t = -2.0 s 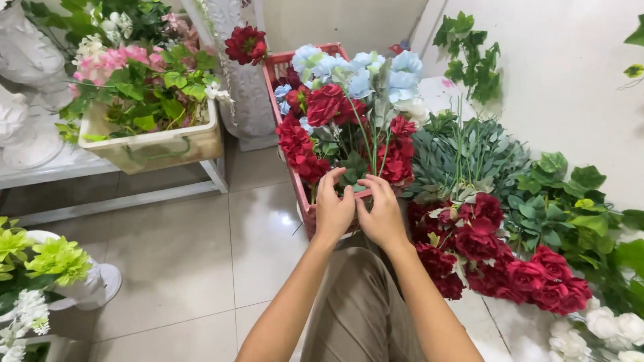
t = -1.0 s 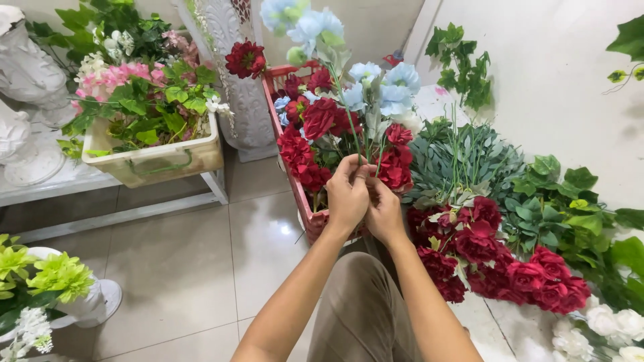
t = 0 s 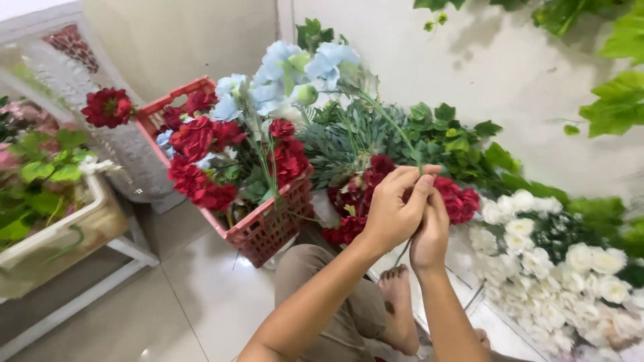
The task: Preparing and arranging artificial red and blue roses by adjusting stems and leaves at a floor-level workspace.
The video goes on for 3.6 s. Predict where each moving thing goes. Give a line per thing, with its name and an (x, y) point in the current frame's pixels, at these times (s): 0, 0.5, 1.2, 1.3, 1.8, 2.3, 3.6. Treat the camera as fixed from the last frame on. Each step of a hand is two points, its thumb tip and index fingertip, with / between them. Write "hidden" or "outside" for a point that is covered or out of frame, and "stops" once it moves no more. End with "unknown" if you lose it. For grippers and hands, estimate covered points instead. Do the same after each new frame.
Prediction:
light blue artificial flower stem with two blooms and a bud: (342, 74) (530, 184) outside outside outside outside outside
left hand: (429, 179)/(440, 173) (542, 223)/(541, 194) outside outside outside outside outside
right hand: (412, 203)/(399, 195) (601, 288)/(567, 314) outside outside outside outside/(641, 360) outside

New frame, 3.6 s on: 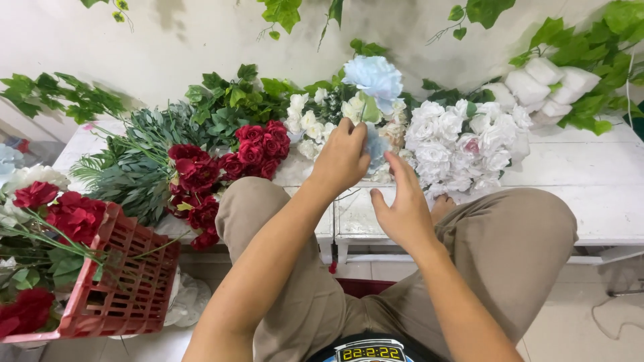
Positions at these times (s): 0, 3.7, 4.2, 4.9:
left hand: (360, 149)/(362, 145) (359, 144)/(371, 144) (361, 139)/(372, 140) (360, 133)/(372, 132)

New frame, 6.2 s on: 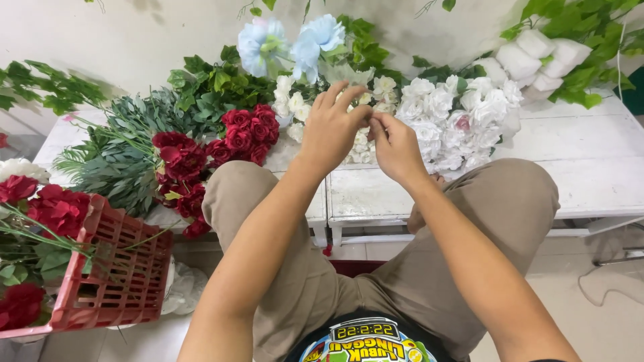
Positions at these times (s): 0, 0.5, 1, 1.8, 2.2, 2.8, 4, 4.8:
light blue artificial flower stem with two blooms and a bud: (330, 64) (273, 114) (266, 129) (265, 124) (266, 123) (259, 139) (248, 137) (246, 143)
left hand: (365, 119)/(365, 111) (339, 102)/(343, 103) (344, 108)/(347, 123) (351, 129)/(350, 138) (346, 115)/(345, 129) (358, 126)/(354, 141) (358, 131)/(354, 143) (363, 130)/(354, 145)
right hand: (375, 120)/(365, 121) (392, 109)/(385, 113) (399, 106)/(394, 124) (379, 134)/(396, 151) (394, 121)/(397, 141) (392, 129)/(389, 142) (394, 131)/(398, 147) (390, 131)/(392, 147)

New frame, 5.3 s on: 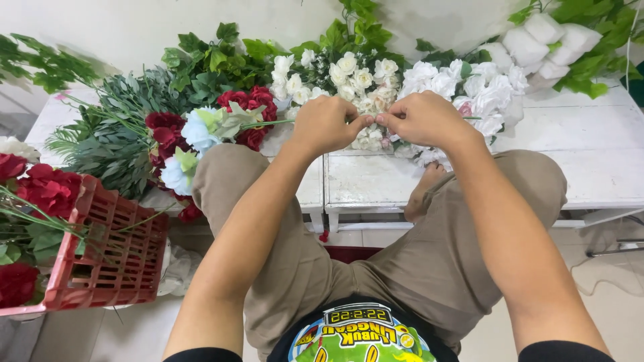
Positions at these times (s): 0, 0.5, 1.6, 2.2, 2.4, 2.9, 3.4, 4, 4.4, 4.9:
light blue artificial flower stem with two blooms and a bud: (233, 124) (239, 126) (212, 135) (221, 140) (226, 141) (214, 136) (243, 132) (258, 109) (250, 74) (262, 87)
left hand: (363, 118)/(351, 131) (360, 111)/(357, 127) (345, 105)/(338, 119) (355, 108)/(355, 113) (363, 109)/(364, 114) (365, 123)/(367, 125) (334, 105)/(326, 101) (324, 97)/(332, 93) (324, 100)/(342, 100) (339, 113)/(351, 115)
right hand: (386, 117)/(392, 133) (394, 113)/(393, 131) (415, 100)/(410, 121) (405, 96)/(402, 119) (400, 97)/(399, 121) (393, 122)/(394, 136) (410, 95)/(407, 106) (402, 92)/(393, 97) (406, 113)/(396, 117) (398, 119)/(391, 125)

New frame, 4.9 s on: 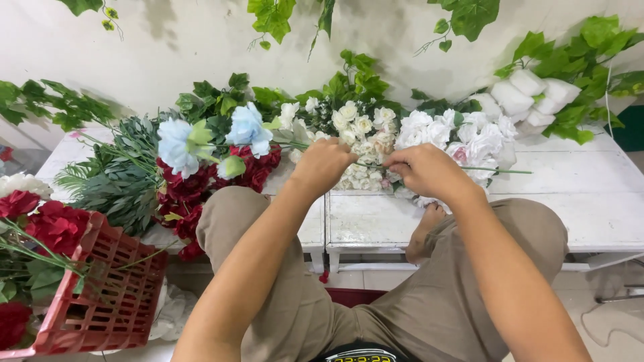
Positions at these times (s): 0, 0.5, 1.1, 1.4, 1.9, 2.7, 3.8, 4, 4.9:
light blue artificial flower stem with two blooms and a bud: (272, 135) (289, 121) (304, 119) (322, 91) (324, 105) (369, 137) (370, 136) (378, 139) (364, 134)
left hand: (341, 158)/(352, 160) (336, 147)/(346, 144) (350, 145)/(354, 151) (341, 114)/(322, 82) (322, 116)/(320, 97) (346, 159)/(354, 149) (361, 120)/(351, 100) (367, 138)/(368, 129) (358, 136)/(346, 111)
right hand: (395, 166)/(389, 171) (392, 163)/(377, 161) (376, 163)/(367, 155) (378, 156)/(370, 150) (347, 169)/(349, 163) (372, 139)/(386, 130) (353, 164)/(359, 155) (347, 171)/(351, 160) (390, 148)/(383, 123)

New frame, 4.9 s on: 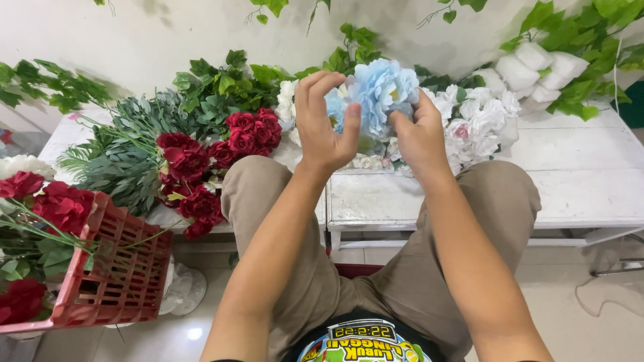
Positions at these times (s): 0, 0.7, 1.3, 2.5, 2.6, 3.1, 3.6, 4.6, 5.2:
light blue artificial flower stem with two blooms and a bud: (366, 105) (363, 112) (362, 101) (363, 105) (363, 105) (371, 103) (376, 110) (377, 128) (377, 129)
left hand: (361, 105)/(348, 78) (363, 115)/(368, 103) (371, 107)/(367, 102) (369, 107)/(367, 104) (368, 107)/(366, 104) (334, 100)/(314, 84) (352, 113)/(346, 104) (370, 110)/(359, 102) (363, 112)/(359, 104)
right hand: (393, 119)/(386, 92) (390, 101)/(381, 91) (385, 120)/(386, 96) (384, 125)/(384, 100) (383, 126)/(383, 100) (400, 119)/(404, 88) (436, 114)/(451, 81) (384, 117)/(385, 103) (382, 118)/(385, 101)

